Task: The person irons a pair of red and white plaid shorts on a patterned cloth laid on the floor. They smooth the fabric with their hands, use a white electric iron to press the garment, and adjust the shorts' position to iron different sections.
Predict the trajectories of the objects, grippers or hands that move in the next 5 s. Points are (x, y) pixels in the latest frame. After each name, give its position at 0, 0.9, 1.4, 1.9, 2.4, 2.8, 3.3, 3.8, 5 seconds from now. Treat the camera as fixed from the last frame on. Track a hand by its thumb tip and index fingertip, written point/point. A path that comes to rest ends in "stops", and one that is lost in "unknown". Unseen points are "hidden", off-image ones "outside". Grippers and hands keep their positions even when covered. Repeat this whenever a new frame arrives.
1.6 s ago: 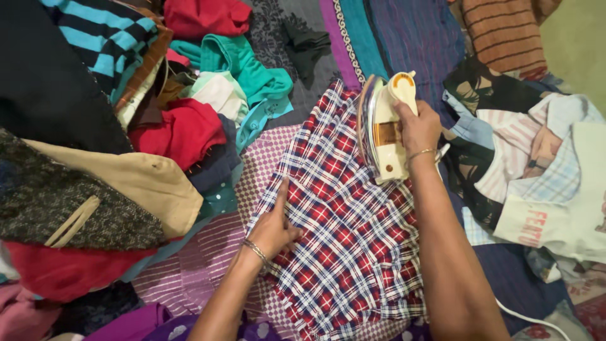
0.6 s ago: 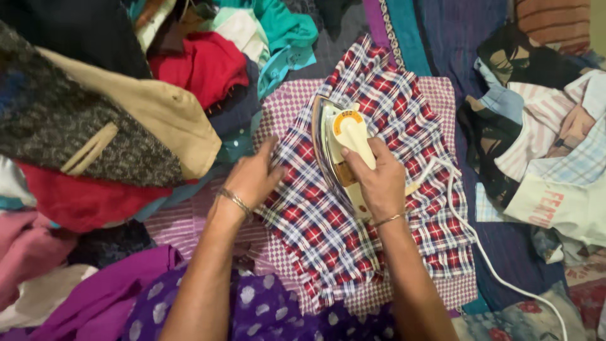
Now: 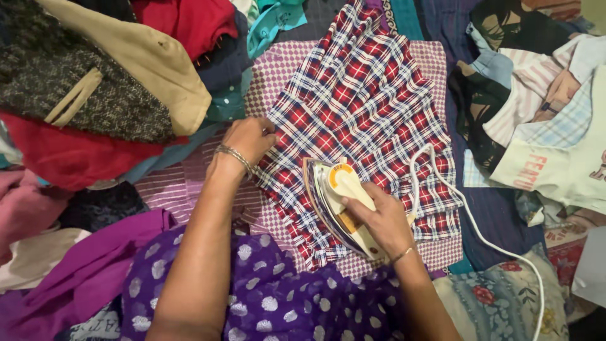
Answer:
white electric iron: (343, 207) (371, 199) (421, 128) (393, 118) (364, 77) (441, 75) (377, 160) (434, 117) (302, 157)
red and white plaid shorts: (358, 137) (369, 129) (369, 129) (369, 129) (369, 129) (369, 129) (369, 129) (369, 129) (362, 133)
left hand: (273, 138)/(271, 130) (301, 143)/(298, 108) (304, 160)/(305, 112) (304, 138)/(284, 84) (298, 137)/(272, 87) (296, 138)/(271, 88) (320, 192)/(326, 170) (317, 190)/(325, 174) (253, 153)/(248, 132)
right hand: (345, 199)/(350, 190) (383, 197)/(386, 192) (446, 106)/(450, 110) (412, 101)/(415, 97) (383, 56)/(391, 51) (464, 42)/(469, 48) (398, 151)/(405, 140) (458, 92)/(463, 97) (306, 154)/(316, 140)

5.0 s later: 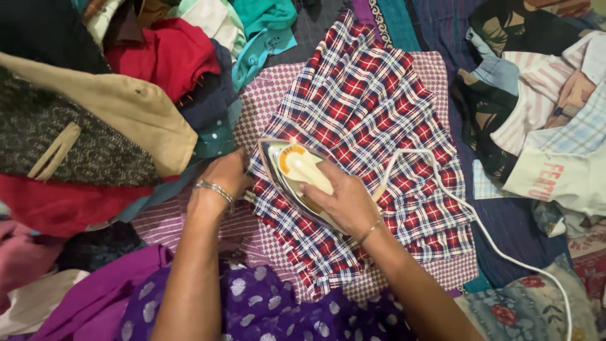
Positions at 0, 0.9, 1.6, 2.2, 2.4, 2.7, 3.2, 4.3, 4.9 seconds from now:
white electric iron: (301, 180) (351, 215) (378, 96) (378, 159) (385, 158) (385, 158) (385, 158) (379, 155) (404, 130)
red and white plaid shorts: (360, 156) (369, 159) (357, 155) (360, 168) (367, 163) (374, 168) (374, 166) (358, 160) (358, 160)
left hand: (251, 181)/(244, 160) (267, 176)/(267, 159) (279, 173)/(271, 157) (283, 169)/(273, 156) (288, 165)/(277, 154) (291, 165)/(279, 157) (291, 164)/(281, 157) (305, 171)/(299, 157) (306, 202)/(310, 184)
right hand: (304, 184)/(313, 166) (367, 221)/(374, 206) (390, 76)/(402, 74) (396, 143)/(405, 143) (476, 150)/(475, 148) (499, 216)/(496, 211) (506, 231)/(512, 232) (401, 146)/(407, 138) (428, 121)/(445, 108)

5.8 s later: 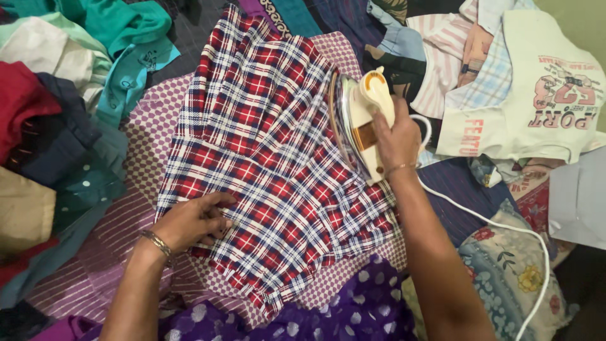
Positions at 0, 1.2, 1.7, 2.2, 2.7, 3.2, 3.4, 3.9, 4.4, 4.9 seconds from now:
white electric iron: (365, 125) (380, 182) (373, 152) (391, 177) (400, 140) (360, 111) stops
left hand: (236, 224)/(235, 203) (229, 226)/(230, 208) (229, 225)/(227, 205) (231, 224)/(231, 206) (224, 221)/(228, 204) (227, 225)/(231, 205) (230, 222)/(232, 203) (225, 212)/(228, 203) (217, 197)/(219, 191) (297, 257)/(280, 213)
right hand: (374, 112)/(388, 101) (392, 174)/(406, 163) (380, 137)/(392, 130) (399, 166)/(414, 151) (423, 124)/(424, 126) (405, 111)/(402, 103) (441, 152)/(433, 153) (411, 184)/(414, 180) (420, 193)/(418, 188) (393, 184)/(395, 180)

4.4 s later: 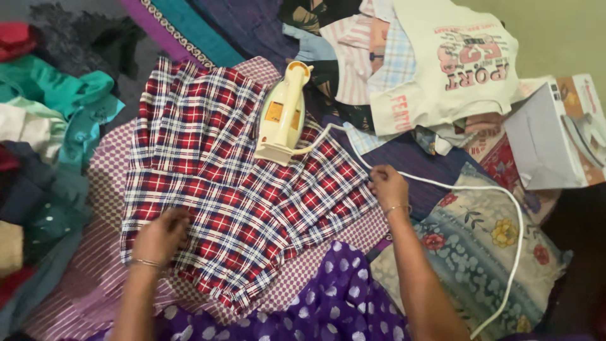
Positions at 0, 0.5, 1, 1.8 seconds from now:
white electric iron: (283, 114) (283, 114) (283, 114) (268, 110)
left hand: (185, 221)/(188, 216) (268, 256)/(243, 222) (259, 258)/(230, 225) (218, 241)/(176, 227)
right hand: (373, 173)/(372, 170) (351, 173)/(353, 170) (353, 180)/(355, 173) (273, 104)/(278, 99)

